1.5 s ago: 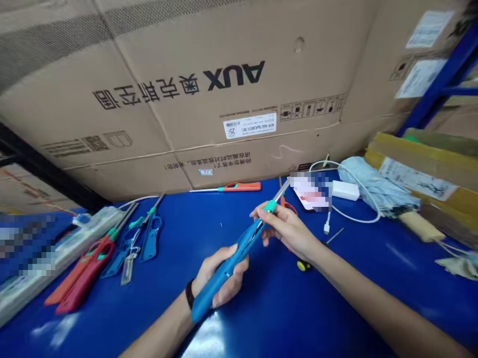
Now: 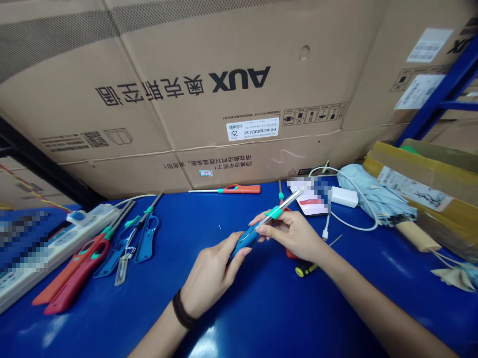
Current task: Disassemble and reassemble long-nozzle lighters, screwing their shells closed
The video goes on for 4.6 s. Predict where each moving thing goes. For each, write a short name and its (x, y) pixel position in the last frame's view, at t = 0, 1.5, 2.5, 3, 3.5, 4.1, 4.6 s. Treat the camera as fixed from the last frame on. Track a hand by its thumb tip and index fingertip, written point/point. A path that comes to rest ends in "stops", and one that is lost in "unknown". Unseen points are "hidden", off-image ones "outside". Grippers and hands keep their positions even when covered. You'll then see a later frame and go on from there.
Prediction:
left hand: (247, 250)/(251, 239) (248, 253)/(248, 220) (247, 255)/(248, 221) (246, 255)/(247, 222) (250, 260)/(243, 221) (247, 258)/(240, 221) (245, 260)/(246, 226)
right hand: (256, 229)/(250, 226) (278, 197)/(267, 209) (279, 199)/(271, 193) (277, 203)/(268, 199) (280, 201)/(276, 205) (281, 202)/(276, 201) (283, 202)/(274, 194)

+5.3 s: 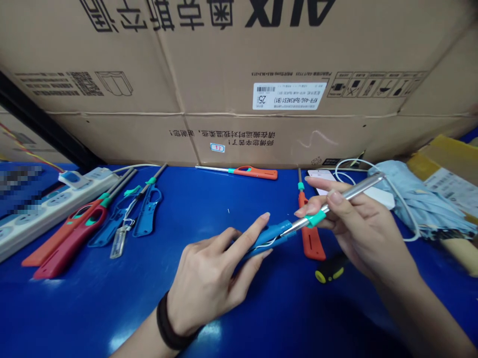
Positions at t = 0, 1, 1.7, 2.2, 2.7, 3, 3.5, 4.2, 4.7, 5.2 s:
blue long-nozzle lighter: (275, 235) (263, 230) (264, 229) (264, 229) (265, 229) (265, 225) (263, 228) (274, 242) (276, 244) (261, 230)
left hand: (261, 254)/(267, 217) (264, 242)/(252, 234) (263, 241)/(257, 228) (253, 233)/(256, 227) (262, 242)/(268, 221) (259, 233)/(265, 217) (258, 241)/(265, 218) (259, 254)/(273, 237) (261, 260)/(274, 237) (255, 246)/(264, 228)
right hand: (328, 192)/(309, 180) (303, 191)/(288, 189) (299, 193)/(287, 191) (300, 194)/(287, 192) (300, 194)/(288, 192) (304, 192)/(291, 192) (309, 197)/(298, 193) (342, 212)/(336, 196) (347, 219)/(340, 198) (312, 200)/(305, 197)

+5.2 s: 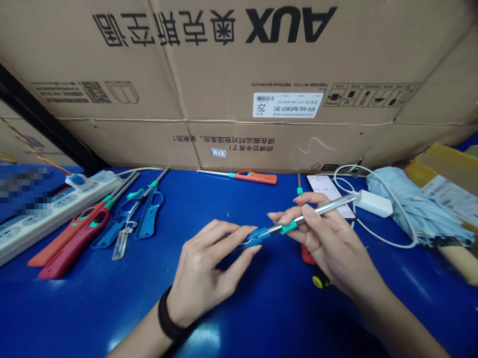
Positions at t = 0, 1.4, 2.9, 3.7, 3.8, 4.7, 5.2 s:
blue long-nozzle lighter: (258, 236) (256, 254) (258, 261) (263, 230) (263, 229) (265, 225) (266, 225)
left hand: (253, 252)/(262, 233) (262, 243)/(260, 248) (264, 258)/(257, 274) (261, 246)/(263, 230) (260, 245)/(262, 230) (250, 240)/(255, 230) (248, 239)/(256, 232)
right hand: (308, 208)/(302, 204) (271, 228)/(254, 222) (273, 240)/(253, 233) (281, 218)/(268, 215) (280, 220)/(267, 214) (280, 225)/(269, 214) (283, 224)/(273, 205)

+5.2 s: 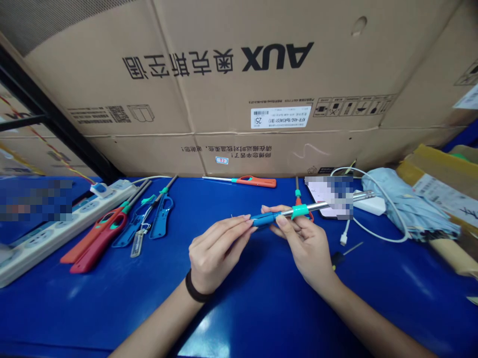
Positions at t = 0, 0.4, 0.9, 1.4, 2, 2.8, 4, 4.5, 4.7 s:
blue long-nozzle lighter: (264, 220) (263, 222) (264, 221) (259, 234) (257, 235) (256, 236) (265, 223) stops
left hand: (249, 233)/(255, 225) (250, 234)/(255, 223) (254, 232)/(256, 227) (249, 235)/(253, 229) (250, 237)/(252, 232) (248, 239)/(252, 233) (259, 243)/(260, 224) (261, 239)/(262, 232) (263, 240)/(256, 242)
right hand: (277, 218)/(269, 202) (276, 221)/(268, 206) (279, 215)/(269, 210) (273, 226)/(260, 214) (272, 228)/(259, 217) (270, 226)/(259, 219) (283, 208)/(274, 205) stops

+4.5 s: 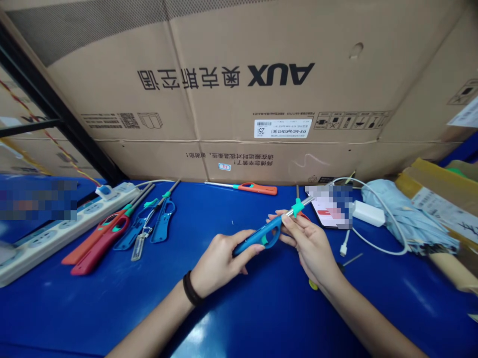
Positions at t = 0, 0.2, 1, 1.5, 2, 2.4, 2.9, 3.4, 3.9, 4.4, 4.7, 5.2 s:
blue long-nozzle lighter: (266, 233) (265, 231) (264, 232) (264, 240) (262, 238) (263, 242) (261, 255) (262, 244) (260, 250) (261, 249) (255, 241) (258, 242)
left hand: (263, 247)/(263, 240) (264, 248)/(257, 249) (265, 244)/(256, 252) (263, 254)/(260, 255) (264, 251)/(257, 262) (265, 248)/(259, 263) (262, 238)/(282, 272) (257, 242)/(260, 261) (273, 250)/(264, 253) (269, 244)/(271, 271) (258, 233)/(263, 258) (262, 235)/(266, 263)
right hand: (283, 215)/(275, 212) (285, 213)/(278, 210) (279, 216)/(269, 211) (270, 238)/(262, 232) (269, 235)/(262, 229) (269, 236)/(261, 233) (272, 237)/(263, 232) (274, 230)/(260, 220) (266, 225)/(280, 248) (270, 224)/(286, 245) (263, 237)/(262, 233) (263, 244)/(261, 230)

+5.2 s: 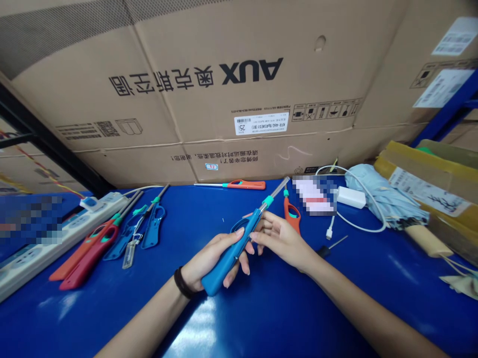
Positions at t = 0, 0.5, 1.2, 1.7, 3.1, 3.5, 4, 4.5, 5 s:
blue long-nozzle lighter: (243, 236) (244, 239) (249, 244) (248, 250) (256, 234) (253, 230) (268, 254) (262, 243) (260, 243)
left hand: (246, 229)/(253, 254) (250, 231)/(251, 257) (253, 233)/(257, 257) (255, 237)/(256, 265) (260, 246)/(260, 260) (254, 243)/(249, 268) (262, 243)/(266, 275) (254, 234)/(254, 268) (257, 237)/(254, 264)
right hand: (248, 237)/(247, 223) (250, 231)/(244, 220) (248, 227)/(248, 223) (253, 230)/(252, 228) (256, 228)/(258, 224) (261, 214)/(252, 214) (265, 211)/(272, 227) (274, 200)/(261, 220) (266, 204)/(251, 219)

